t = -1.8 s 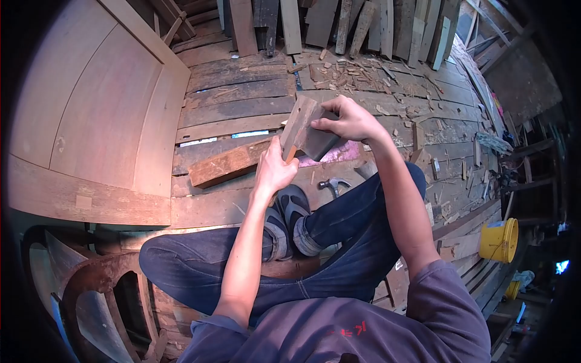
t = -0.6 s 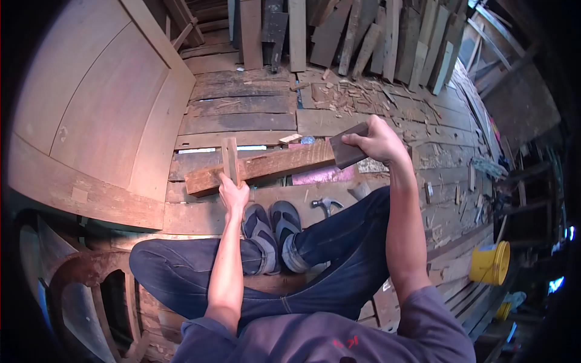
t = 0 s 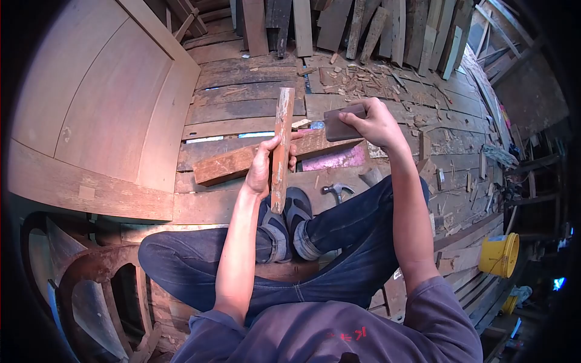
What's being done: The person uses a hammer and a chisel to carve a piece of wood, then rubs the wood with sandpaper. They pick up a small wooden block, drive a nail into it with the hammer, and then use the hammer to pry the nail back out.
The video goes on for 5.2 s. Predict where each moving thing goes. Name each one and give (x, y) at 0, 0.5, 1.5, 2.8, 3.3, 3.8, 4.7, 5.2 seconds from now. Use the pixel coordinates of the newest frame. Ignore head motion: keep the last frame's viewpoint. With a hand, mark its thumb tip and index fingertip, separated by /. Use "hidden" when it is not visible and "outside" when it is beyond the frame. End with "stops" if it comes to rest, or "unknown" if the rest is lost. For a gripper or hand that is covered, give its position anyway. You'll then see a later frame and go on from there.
dark brown sandpaper pad: (344, 123) (340, 126) (338, 127) (346, 113) (341, 103) (325, 111) (328, 110) (425, 90)
left hand: (274, 134)/(300, 138) (266, 129)/(296, 144) (260, 129)/(302, 149) (270, 133)/(299, 146) (267, 131)/(295, 146) (283, 133)/(291, 140) (258, 125)/(286, 130) (287, 136)/(276, 136)
right hand: (343, 117)/(345, 113) (338, 118)/(344, 118) (337, 121)/(339, 117) (346, 108)/(351, 102) (356, 96)/(351, 93) (342, 100)/(339, 101) (340, 101)/(340, 102) (439, 95)/(438, 87)

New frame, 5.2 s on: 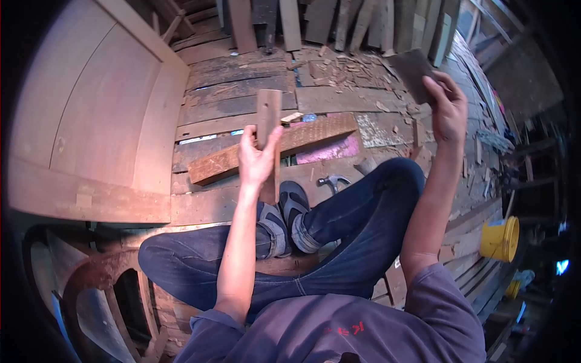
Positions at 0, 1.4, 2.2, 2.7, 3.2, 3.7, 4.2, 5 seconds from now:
short wooden slat with white paint traces: (269, 145) (268, 155) (276, 162) (279, 164) (295, 164) (315, 180) (314, 183) (311, 178)
hatchet with dark steel head: hidden (389, 345) (383, 344) (384, 343) (384, 341) (392, 335) (396, 330) (398, 319)
left hand: (279, 128)/(267, 129) (275, 131)/(274, 130) (281, 150)/(273, 146) (284, 152)/(274, 147) (309, 151)/(305, 149) (319, 154)/(331, 167) (321, 155)/(332, 171) (320, 180)/(329, 169)
right hand: (428, 79)/(427, 72) (414, 329)/(411, 329) (390, 345)/(387, 349) (392, 339)/(389, 344) (392, 340)/(394, 343) (402, 328)/(403, 333) (402, 324)/(398, 325) (390, 324)/(397, 322)

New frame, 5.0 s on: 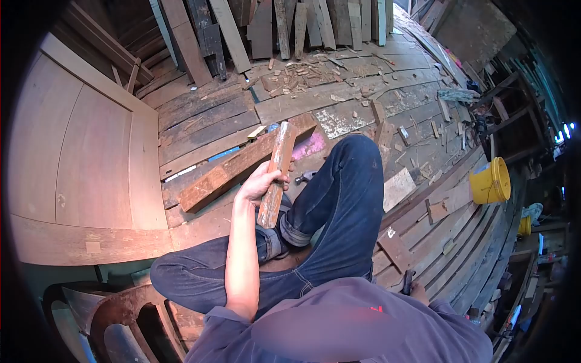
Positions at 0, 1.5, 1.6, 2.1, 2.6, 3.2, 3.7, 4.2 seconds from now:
short wooden slat with white paint traces: (277, 174) (262, 172) (263, 172) (265, 173) (263, 176) (260, 176) (254, 175) (234, 163)
hatchet with dark steel head: (408, 284) hidden hidden hidden hidden (409, 292) (407, 284) (428, 288)
left hand: (284, 174)/(290, 163) (269, 174)/(274, 155) (269, 173)/(274, 155) (273, 174)/(275, 156) (263, 175)/(266, 163) (261, 180)/(263, 157) (256, 180)/(256, 157) (237, 173)/(231, 151)
right hand: (402, 291)/(409, 288) (390, 316)/(365, 307) (394, 313)/(370, 308) (389, 301)/(370, 295) (406, 216)/(394, 212) (409, 278)/(405, 290) (418, 276)/(406, 282) (446, 275)/(444, 276)

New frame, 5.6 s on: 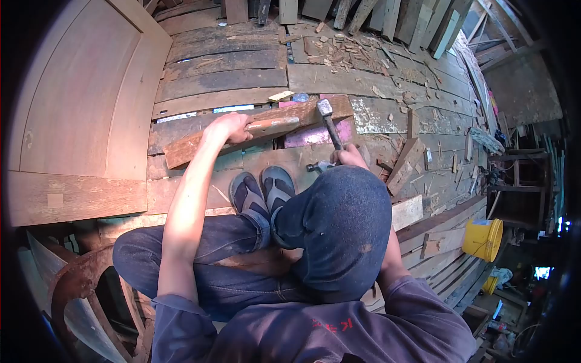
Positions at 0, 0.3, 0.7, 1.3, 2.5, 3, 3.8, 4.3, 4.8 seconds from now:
short wooden slat with white paint traces: (259, 128) (249, 123) (265, 122) (268, 122) (268, 128) (267, 131) (270, 130) (277, 130) (275, 131)
hatchet with dark steel head: (330, 125) (326, 126) (323, 139) (296, 135) (290, 137) (292, 139) (299, 131) (296, 144) (296, 134)
left hand: (248, 137)/(248, 128) (241, 137)/(240, 121) (259, 133)/(258, 115) (260, 137)/(251, 131) (268, 140)/(262, 135) (266, 142)/(260, 137) (272, 144)/(261, 143) (269, 148)/(265, 140) (269, 148)/(266, 139)
right hand: (337, 155)/(335, 157) (328, 139)/(331, 150) (327, 151)/(331, 161) (302, 148)/(312, 156) (299, 149)/(310, 158) (303, 152)/(316, 159) (308, 145)/(319, 149) (308, 158)/(324, 156) (302, 150)/(314, 154)

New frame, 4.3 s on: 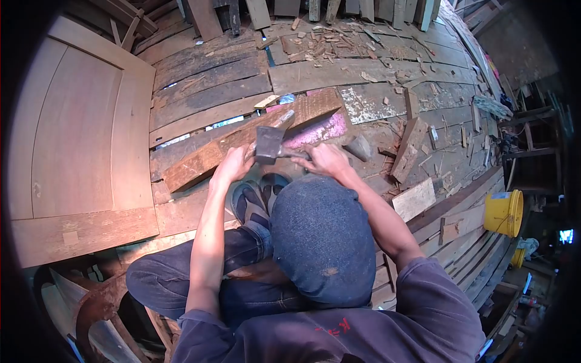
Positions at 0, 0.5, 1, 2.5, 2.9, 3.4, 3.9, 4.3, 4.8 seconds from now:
hatchet with dark steel head: (281, 150) (279, 139) (289, 150) (284, 144) (280, 149) (276, 148) (272, 143) (278, 131) (273, 124)
left hand: (255, 159)/(250, 151) (257, 158)/(252, 150) (264, 165)/(255, 156) (248, 152)/(241, 134) (250, 156)/(241, 144) (246, 153)/(239, 151) (247, 155)/(242, 154) (256, 150)/(248, 154) (258, 148)/(250, 154)
right hand: (294, 162)/(313, 156) (287, 155)/(303, 156) (301, 162)/(319, 160) (293, 154)/(316, 159) (291, 159)/(315, 169) (287, 161)/(307, 170) (283, 153)/(306, 157) (282, 143)/(302, 146) (279, 136)/(292, 147)

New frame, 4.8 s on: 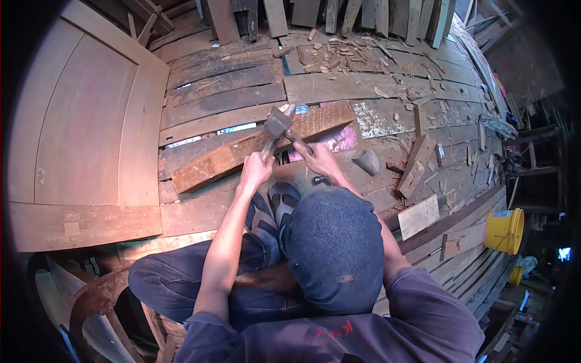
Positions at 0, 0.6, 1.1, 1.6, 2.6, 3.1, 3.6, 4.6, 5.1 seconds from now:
hatchet with dark steel head: (289, 133) (316, 135) (308, 133) (308, 131) (311, 129) (306, 129) (308, 130) (312, 126) (311, 124)
left hand: (272, 156)/(263, 161) (272, 161)/(262, 168) (273, 162)/(265, 168) (273, 164)/(265, 161) (281, 161)/(278, 162) (282, 163)/(280, 159) (284, 164)/(279, 156) stops
right hand: (294, 146)/(305, 157) (323, 141)/(313, 157) (317, 137)/(306, 152) (314, 135)/(305, 150) (317, 135)/(307, 149) (311, 134)/(302, 148) (310, 134)/(301, 148) (314, 131)/(310, 146) (314, 130)/(311, 147)

